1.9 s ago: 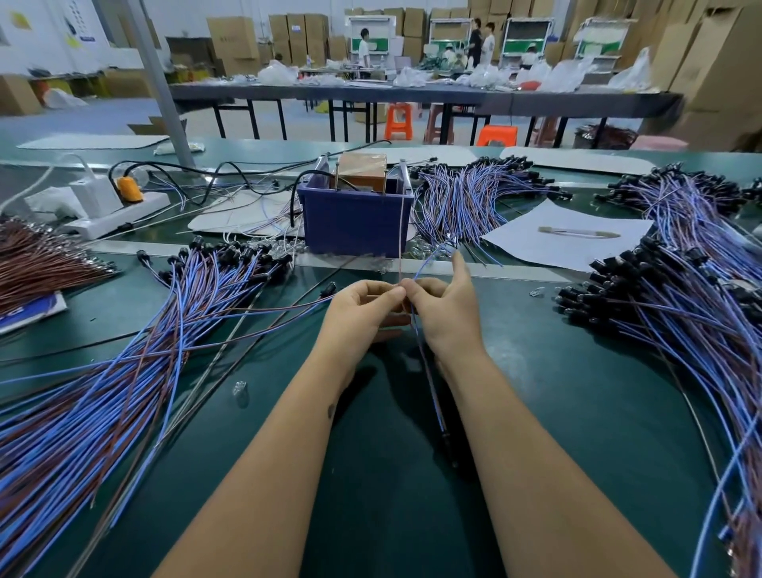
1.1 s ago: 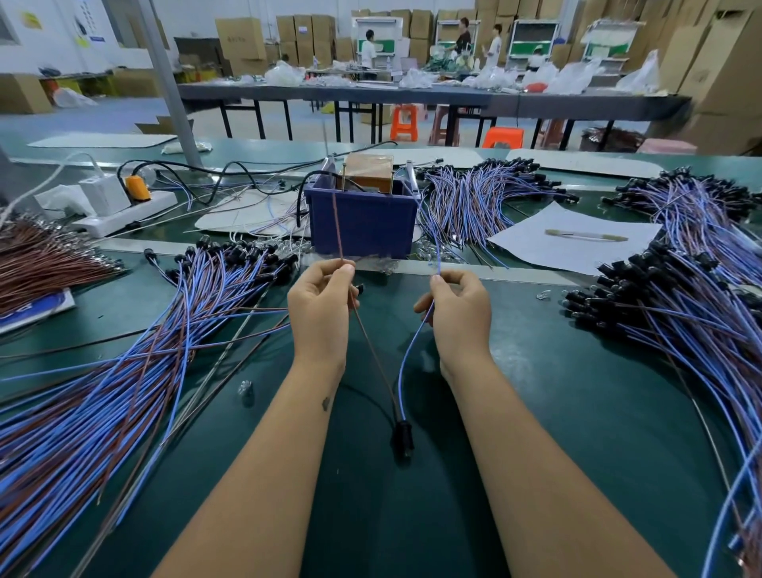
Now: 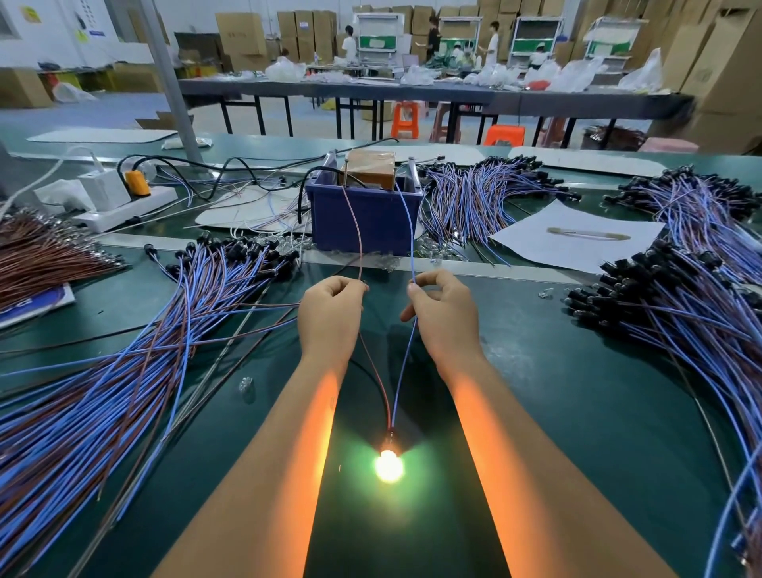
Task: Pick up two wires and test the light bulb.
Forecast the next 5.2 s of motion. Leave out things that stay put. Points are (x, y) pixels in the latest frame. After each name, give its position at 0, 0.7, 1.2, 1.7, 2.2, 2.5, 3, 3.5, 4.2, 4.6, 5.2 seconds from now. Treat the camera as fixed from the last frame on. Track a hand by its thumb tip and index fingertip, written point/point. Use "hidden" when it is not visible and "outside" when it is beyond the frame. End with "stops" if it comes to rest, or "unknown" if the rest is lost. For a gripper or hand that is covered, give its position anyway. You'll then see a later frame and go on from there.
bulb socket with blue and brown wires: (414, 327) (413, 328) (395, 321) (374, 309) (407, 294) (470, 329) (750, 309) hidden hidden hidden hidden
bulb socket with blue and brown wires: (264, 328) (264, 328) (264, 328) (264, 328) (264, 328) (264, 328) (264, 328) (264, 328) (308, 305) (441, 330) (418, 312)
left hand: (361, 286)/(369, 297) (362, 285)/(371, 294) (367, 268)/(378, 296) (335, 268)/(349, 285) (403, 309)/(399, 311) (447, 358)/(457, 360) outside (450, 333)/(476, 335) (314, 289)/(321, 284) (442, 287)/(456, 336) (396, 274)/(394, 275)
right hand: (413, 284)/(410, 286) (411, 283)/(407, 286) (382, 287)/(370, 277) (355, 301)/(345, 271) (444, 267)/(423, 269) (457, 283)/(441, 297) (739, 247)/(734, 275) (532, 304)/(534, 269) (401, 302)/(391, 298) (425, 271)/(403, 277) (397, 283)/(393, 272)

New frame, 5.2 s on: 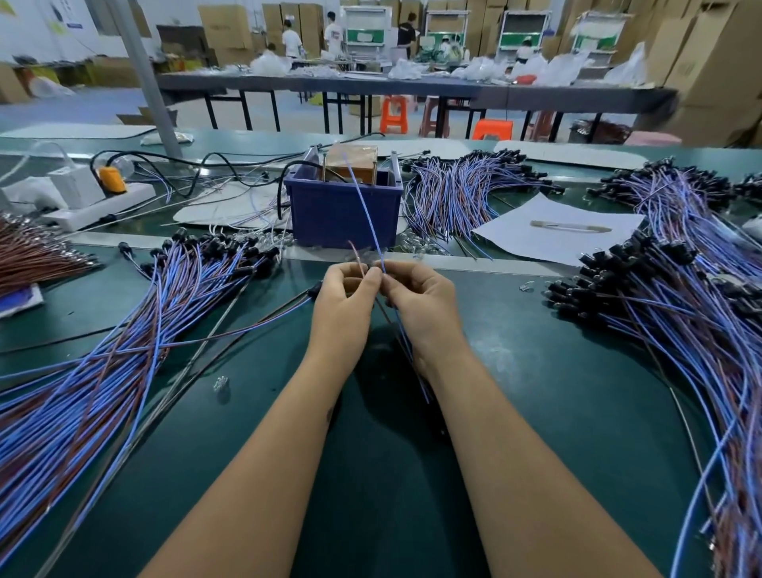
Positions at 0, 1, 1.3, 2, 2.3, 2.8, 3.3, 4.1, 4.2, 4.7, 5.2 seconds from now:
bulb socket with blue and brown wires: (393, 307) (393, 313) (389, 315) (384, 316) (382, 318) (383, 318) (383, 317) (353, 306) (350, 304) (401, 289) (472, 319)
left hand: (375, 269)/(372, 270) (313, 258)/(319, 250) (321, 275)/(327, 271) (319, 283)/(323, 277) (321, 283)/(324, 278) (320, 283)/(325, 277) (323, 281)/(327, 276) (326, 265)/(333, 272) (325, 268)/(332, 273) (373, 313)/(380, 307) (463, 348)/(454, 353)
right hand: (376, 278)/(371, 267) (391, 278)/(388, 270) (378, 283)/(375, 275) (368, 287)/(364, 279) (365, 291)/(358, 279) (366, 290)/(358, 279) (369, 282)/(363, 268) (348, 308)/(349, 247) (330, 319)/(328, 257) (433, 259)/(418, 253) (461, 271)/(446, 293)

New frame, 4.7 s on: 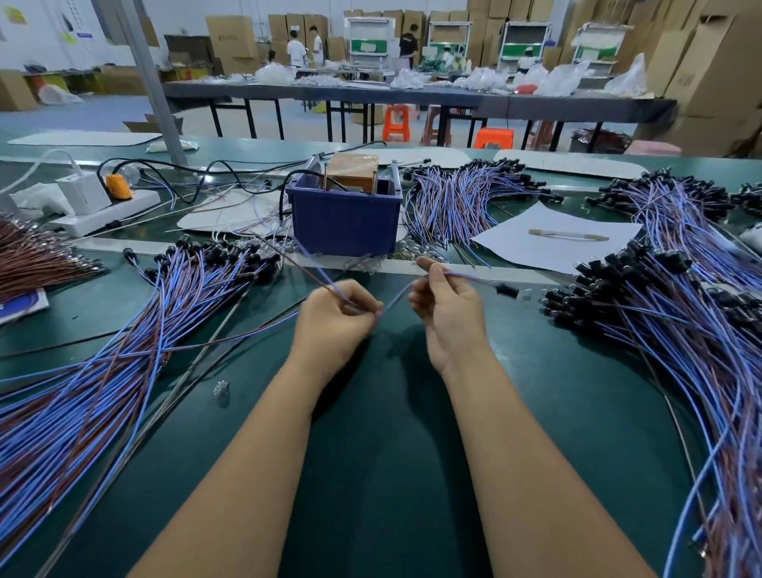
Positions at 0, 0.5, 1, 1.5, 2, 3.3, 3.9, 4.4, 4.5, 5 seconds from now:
bulb socket with blue and brown wires: (399, 296) (461, 323) (693, 316) hidden hidden hidden hidden hidden hidden hidden
bulb socket with blue and brown wires: (232, 337) (232, 337) (232, 337) (232, 337) (261, 336) (380, 308) (365, 305) (362, 308) (376, 311) (380, 325)
left hand: (371, 319)/(379, 313) (460, 355)/(450, 359) (658, 445)/(749, 426) (447, 344)/(482, 338) (313, 316)/(305, 298) (362, 288)/(373, 296) (359, 284)/(363, 286) (365, 292)/(368, 301) (355, 289)/(359, 300) (309, 283)/(316, 286)
right hand: (431, 266)/(416, 260) (458, 278)/(443, 300) (689, 282)/(690, 272) (501, 287)/(505, 253) (368, 314)/(370, 297) (373, 305)/(366, 304) (355, 302)/(360, 327) (359, 311)/(358, 315) (370, 307)/(369, 310) (380, 301)/(377, 289)

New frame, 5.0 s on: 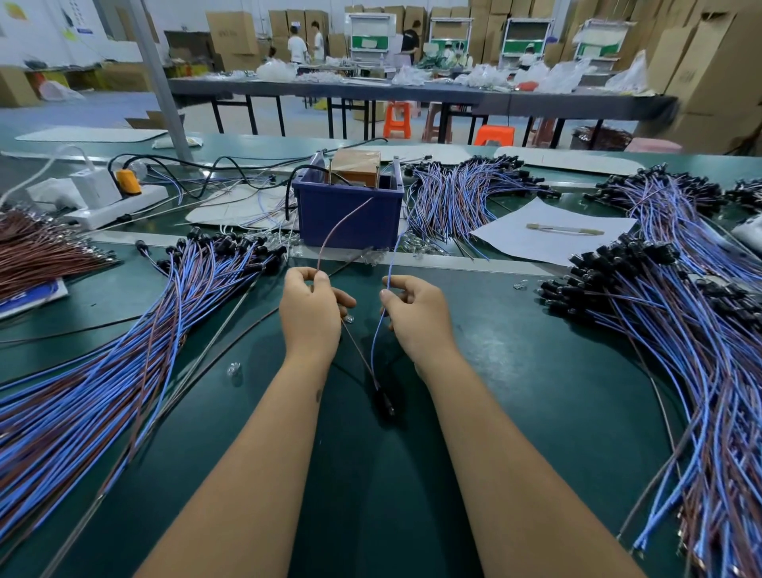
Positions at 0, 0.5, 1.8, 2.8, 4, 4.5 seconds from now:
bulb socket with blue and brown wires: (383, 312) (378, 313) (378, 313) (377, 314) (339, 312) (381, 278)
left hand: (316, 273)/(323, 276) (301, 269)/(312, 270) (306, 277)/(314, 278) (301, 276)/(311, 276) (324, 262)/(338, 268) (352, 273)/(352, 269)
right hand: (383, 290)/(380, 279) (376, 298)/(369, 288) (380, 304)/(366, 284) (379, 304)/(365, 284) (334, 338)/(334, 315) (409, 263)/(400, 254)

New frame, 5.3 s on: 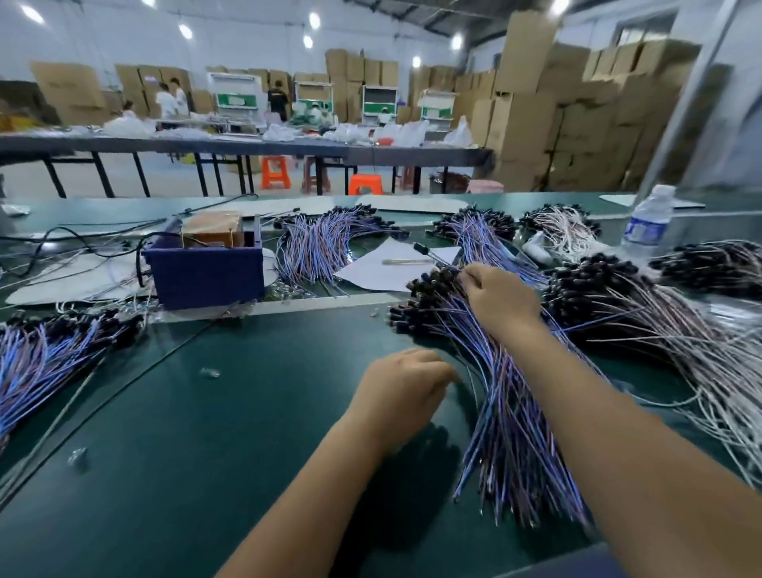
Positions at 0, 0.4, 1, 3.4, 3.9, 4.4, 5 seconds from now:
bulb socket with blue and brown wires: hidden hidden hidden hidden (233, 359) (246, 351) (252, 349)
left hand: (441, 375)/(457, 377) (316, 358)/(331, 349) (116, 376)/(110, 353) (199, 317)/(223, 330) (228, 328)/(237, 324) (189, 322)/(208, 330) (181, 325)/(193, 340)
right hand: (466, 270)/(464, 285) (421, 295)/(427, 268) (232, 353)/(229, 345) unknown

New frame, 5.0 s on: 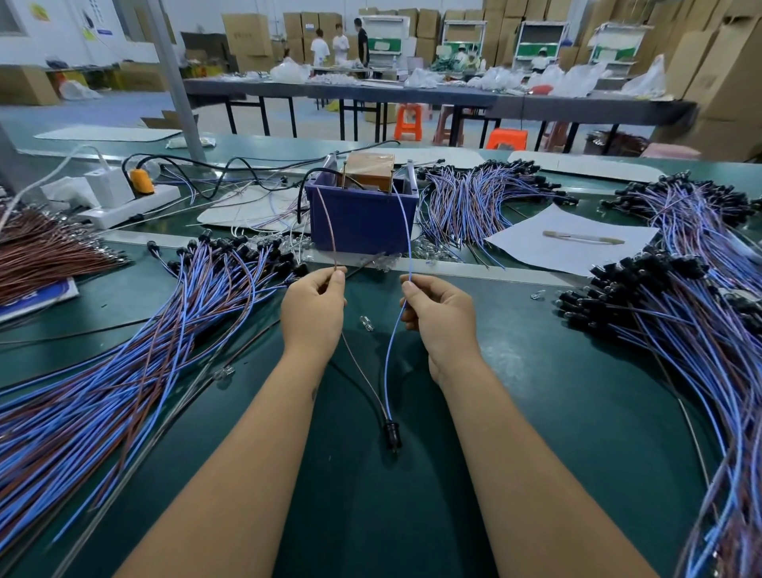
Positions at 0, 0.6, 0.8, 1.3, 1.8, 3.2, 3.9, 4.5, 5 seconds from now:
bulb socket with blue and brown wires: (402, 310) (398, 311) (397, 310) (392, 313) (393, 312) (390, 281) (578, 354) hidden hidden
left hand: (337, 270)/(348, 287) (347, 270)/(360, 270) (347, 271)/(356, 271) (346, 270)/(358, 274) (345, 269)/(356, 268) (367, 276)/(365, 282) (608, 387)/(605, 384) (655, 407)/(673, 401) (370, 307)/(383, 298)
right hand: (405, 285)/(401, 279) (396, 286)/(391, 280) (395, 286)/(390, 280) (392, 289)/(385, 282) (392, 290)/(386, 282) (405, 272)/(388, 268) (574, 267)/(544, 275) (678, 316)/(697, 293) (396, 292)/(401, 274)

